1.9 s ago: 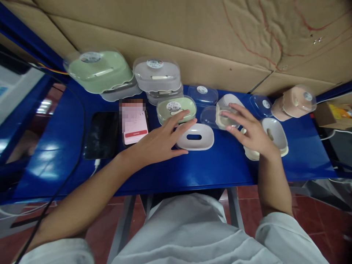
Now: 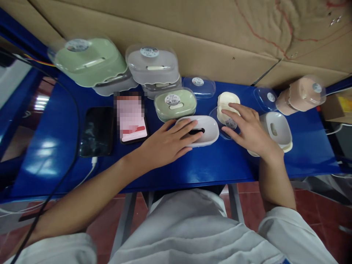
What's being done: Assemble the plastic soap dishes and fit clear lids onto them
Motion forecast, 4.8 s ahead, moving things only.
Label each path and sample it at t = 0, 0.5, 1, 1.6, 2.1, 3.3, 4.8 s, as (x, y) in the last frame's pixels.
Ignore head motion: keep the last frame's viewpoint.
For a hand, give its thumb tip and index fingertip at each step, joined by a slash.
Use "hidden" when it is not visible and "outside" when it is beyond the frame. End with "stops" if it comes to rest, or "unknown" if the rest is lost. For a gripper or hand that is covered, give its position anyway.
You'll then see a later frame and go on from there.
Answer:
lavender slotted soap tray: (198, 144) (206, 144) (213, 144) (204, 143) (205, 126) (196, 132) (197, 133)
lavender slotted soap tray: (199, 131) (199, 130) (242, 95) (249, 89) (237, 91) stops
cream soap dish base: (228, 106) (228, 106) (228, 106) (228, 106) (216, 145) (196, 153) (198, 131)
clear lid with sticker: (225, 122) (229, 120) (229, 120) (256, 100) (252, 103) (252, 103) (232, 109)
left hand: (190, 146)/(202, 134) (189, 144)/(198, 132) (193, 149)/(206, 141) (190, 148)/(191, 146) (193, 138)/(193, 134) (186, 149)/(191, 136) (187, 147)/(194, 127)
right hand: (225, 126)/(221, 109) (208, 145)/(198, 138) (248, 102)/(244, 99) (236, 111)/(236, 95) (224, 143)/(220, 141) (199, 157)/(194, 134) (233, 121)/(236, 102)

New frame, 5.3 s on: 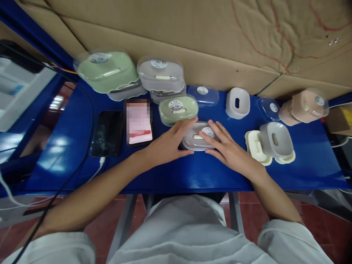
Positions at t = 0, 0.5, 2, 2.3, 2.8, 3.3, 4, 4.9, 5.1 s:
lavender slotted soap tray: (198, 137) (199, 137) (214, 96) (209, 96) stops
lavender slotted soap tray: (238, 103) (238, 103) (249, 106) (241, 114) (238, 117) (236, 130) (212, 175) (201, 140) (200, 139)
cream soap dish base: (257, 147) (257, 147) (257, 147) (257, 147) (232, 158) (217, 171) (215, 178) hidden hidden
clear lid with sticker: (200, 135) (200, 135) (213, 92) stops
clear lid with sticker: (203, 95) (203, 95) (203, 95) (207, 131) (202, 132) (195, 135) (195, 135) (202, 138) (201, 136)
left hand: (193, 152)/(199, 117) (191, 149)/(201, 124) (211, 108)/(219, 96) (197, 145)/(201, 140) (194, 143)/(196, 139) (203, 174)/(203, 171) (201, 186)/(213, 175) (197, 154)/(207, 129) (197, 155)/(204, 128)
right hand: (208, 151)/(198, 132) (212, 147)/(202, 128) (239, 120)/(237, 112) (237, 125)/(234, 116) (226, 175)/(216, 171) (235, 144)/(234, 133) (227, 151)/(212, 142) (207, 157)/(200, 132) (207, 153)/(199, 133)

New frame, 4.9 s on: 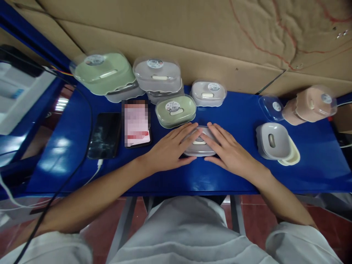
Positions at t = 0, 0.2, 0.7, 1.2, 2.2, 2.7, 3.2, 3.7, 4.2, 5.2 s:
lavender slotted soap tray: (200, 142) (199, 141) (199, 140) (209, 87) (212, 85) stops
lavender slotted soap tray: (273, 141) (273, 141) (273, 141) (273, 141) (210, 135) (205, 145) (202, 146) (203, 142) (204, 153) (201, 139)
cream soap dish base: (292, 155) (292, 155) (292, 155) (292, 155) (243, 143) (206, 149) (204, 142) (205, 139) (205, 148) hidden
clear lid with sticker: (200, 139) (199, 138) (199, 137) (210, 83) (213, 80) stops
clear lid with sticker: (272, 108) (272, 108) (272, 108) (272, 108) (272, 108) (272, 108) (267, 104) (268, 101) (254, 112) (206, 139)
left hand: (195, 156)/(205, 130) (196, 157)/(203, 129) (195, 153)/(202, 130) (192, 147)/(200, 137) (196, 153)/(208, 146) (200, 166)/(206, 155) (195, 159)/(202, 153) (193, 156)/(201, 149) (193, 163)/(201, 158) (194, 153)/(201, 133)
right hand: (206, 159)/(199, 134) (206, 155)/(197, 135) (206, 153)/(199, 136) (215, 101)/(217, 74) (237, 160)/(235, 146) (212, 163)/(202, 151) (257, 112)/(265, 102) (255, 111)/(256, 103) (249, 123)/(256, 110) (214, 152)/(206, 143)

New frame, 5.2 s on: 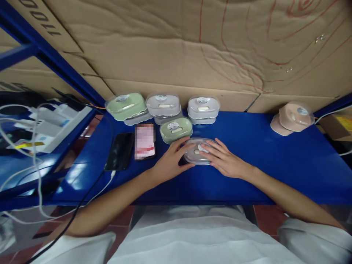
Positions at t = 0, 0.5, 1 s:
right hand: (211, 162)/(200, 153) (211, 163)/(200, 156) (255, 123)/(264, 103)

